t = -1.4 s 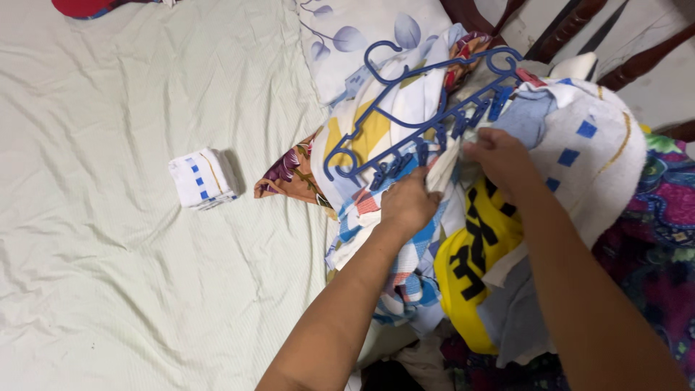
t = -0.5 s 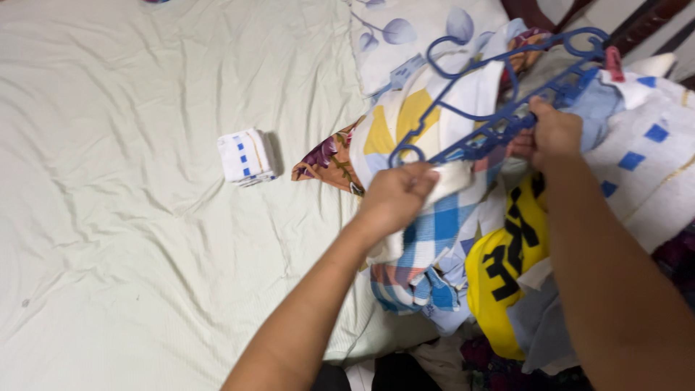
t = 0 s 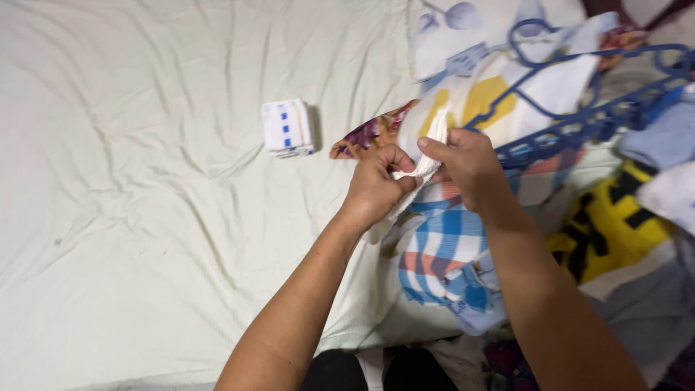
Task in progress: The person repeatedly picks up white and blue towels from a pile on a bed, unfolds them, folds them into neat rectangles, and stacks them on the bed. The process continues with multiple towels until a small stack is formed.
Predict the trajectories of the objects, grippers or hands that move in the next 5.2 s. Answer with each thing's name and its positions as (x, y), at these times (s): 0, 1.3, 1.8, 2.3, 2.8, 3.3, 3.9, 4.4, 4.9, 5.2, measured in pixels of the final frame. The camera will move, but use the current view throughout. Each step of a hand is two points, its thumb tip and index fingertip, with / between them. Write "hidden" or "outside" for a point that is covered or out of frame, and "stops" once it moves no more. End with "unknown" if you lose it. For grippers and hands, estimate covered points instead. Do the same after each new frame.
cream washcloth: (424, 168) (283, 180) (289, 184) (268, 175) (261, 178) (234, 184) (251, 193) (260, 190) (253, 154) (287, 202)
left hand: (419, 182)/(410, 172) (269, 175)/(257, 171) (278, 199)/(279, 206) (238, 177)/(242, 178) (215, 171)/(220, 175) (161, 141)/(172, 137) (188, 168)/(195, 166) (221, 167)/(223, 159) (176, 161)/(186, 153) (243, 252)/(253, 251)
right hand: (430, 140)/(427, 147) (294, 152)/(286, 147) (310, 139)/(304, 142) (311, 138)/(302, 140) (297, 155)/(299, 151) (302, 196)/(295, 195) (339, 204)/(348, 181) (296, 163)/(308, 162) (332, 124)/(331, 127) (362, 221)/(360, 218)

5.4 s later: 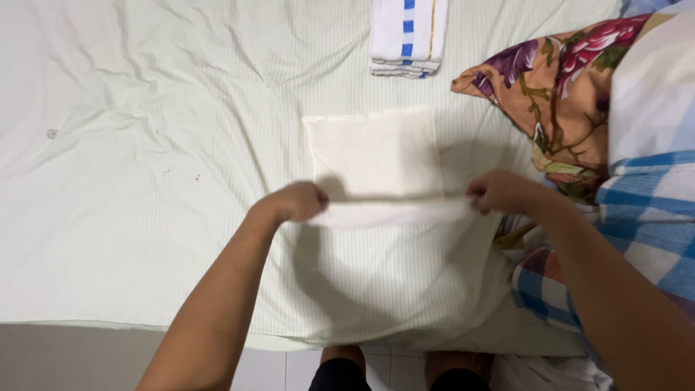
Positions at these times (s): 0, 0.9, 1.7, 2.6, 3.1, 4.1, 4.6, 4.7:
cream washcloth: (378, 168) (379, 158) (402, 136) (411, 153) (408, 150) (410, 138) stops
left hand: (321, 203)/(326, 203) (313, 130)/(296, 132) (419, 162)/(417, 118) (387, 147)/(380, 155) (385, 199)/(390, 188) (380, 128)/(372, 132) (391, 131)/(367, 130) (391, 140)/(381, 136)
right hand: (474, 208)/(468, 201) (439, 115)/(448, 120) (444, 145)/(431, 147) (433, 153)/(440, 151) (428, 191)/(422, 176) (432, 129)/(438, 135) (430, 129)/(447, 127) (425, 132)/(432, 133)

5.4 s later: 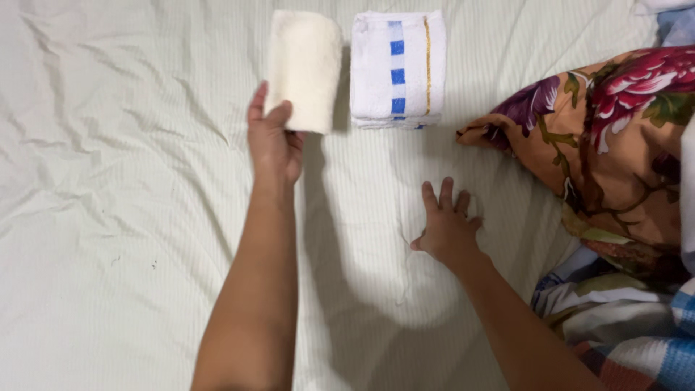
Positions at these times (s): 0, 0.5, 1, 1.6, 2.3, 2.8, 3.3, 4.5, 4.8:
cream washcloth: (304, 71) (323, 96) (335, 103) stops
left hand: (287, 103)/(268, 84) (311, 137)/(287, 129) (508, 191)/(503, 165) unknown
right hand: (413, 248)/(428, 184) (416, 236)/(428, 181) (541, 218)/(567, 168) unknown

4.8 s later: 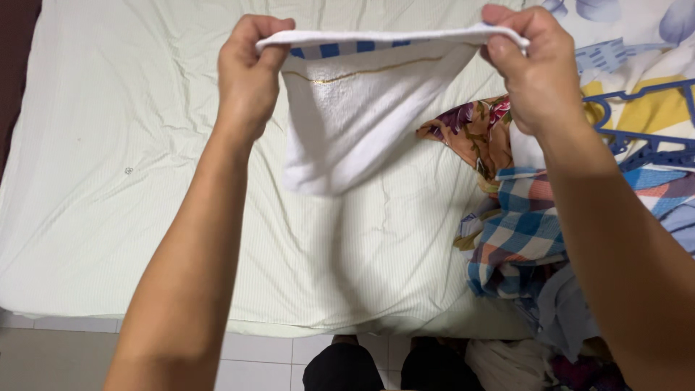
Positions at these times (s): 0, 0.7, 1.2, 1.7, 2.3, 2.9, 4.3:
white towel with blue squares: (364, 103) (366, 215) (355, 224) (350, 222) (345, 169) (337, 176) (363, 199)
left hand: (288, 34)/(293, 27) (321, 208)/(317, 200) (313, 203)/(312, 198) (316, 192)/(315, 183) (334, 156)/(342, 154) (343, 155)/(342, 144) (313, 238)/(317, 232)
right hand: (494, 41)/(496, 32) (414, 194)/(418, 190) (389, 227)/(388, 221) (371, 224)/(368, 220) (361, 176)/(361, 171) (350, 167)/(348, 154) (419, 230)/(413, 225)

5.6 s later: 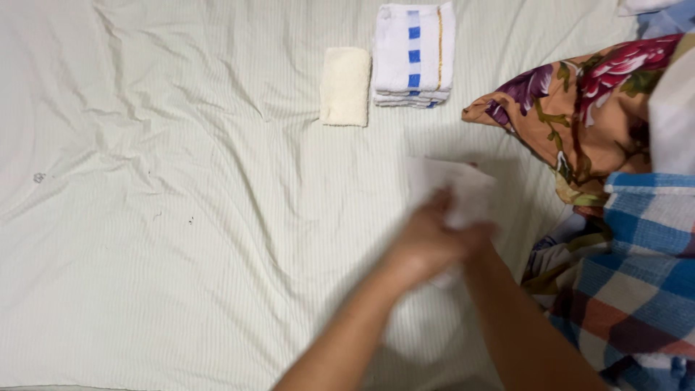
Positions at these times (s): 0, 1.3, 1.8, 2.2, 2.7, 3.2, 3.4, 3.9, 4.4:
white towel with blue squares: (454, 195) (498, 93) outside (448, 1) outside outside outside outside outside
stack of folded white towels: (414, 54) (414, 54) (418, 49) (422, 45) (427, 40) (430, 17) (429, 20) (431, 16) (426, 18)
left hand: (489, 231)/(439, 190) (400, 107)/(400, 110) (394, 53)/(386, 0) (384, 56)/(362, 69) (392, 15)/(399, 38) outside outside outside (374, 30)/(348, 1)
right hand: (463, 173)/(431, 169) (455, 136)/(472, 89) (453, 70)/(456, 26) (436, 78)/(443, 70) (451, 43)/(434, 54) outside outside/(443, 2) outside (440, 6)/outside

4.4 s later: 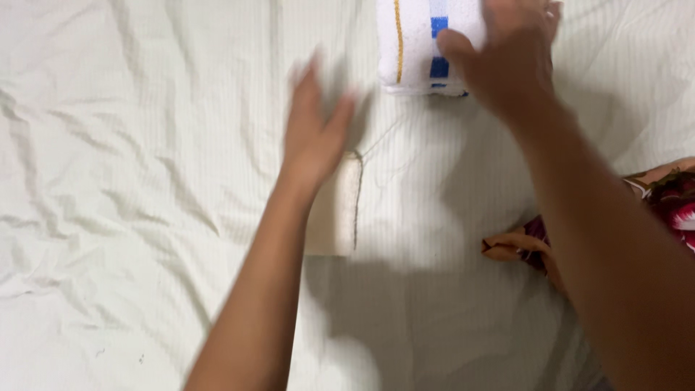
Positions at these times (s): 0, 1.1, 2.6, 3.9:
cream washcloth: (335, 209) (348, 60) (379, 45) (379, 45)
white towel with blue squares: (432, 38) outside stops
stack of folded white towels: (429, 88) (488, 55) stops
left hand: (355, 94)/(317, 50) (358, 112)/(333, 84) unknown
right hand: (456, 48)/(476, 16) (428, 215)/(442, 145) unknown

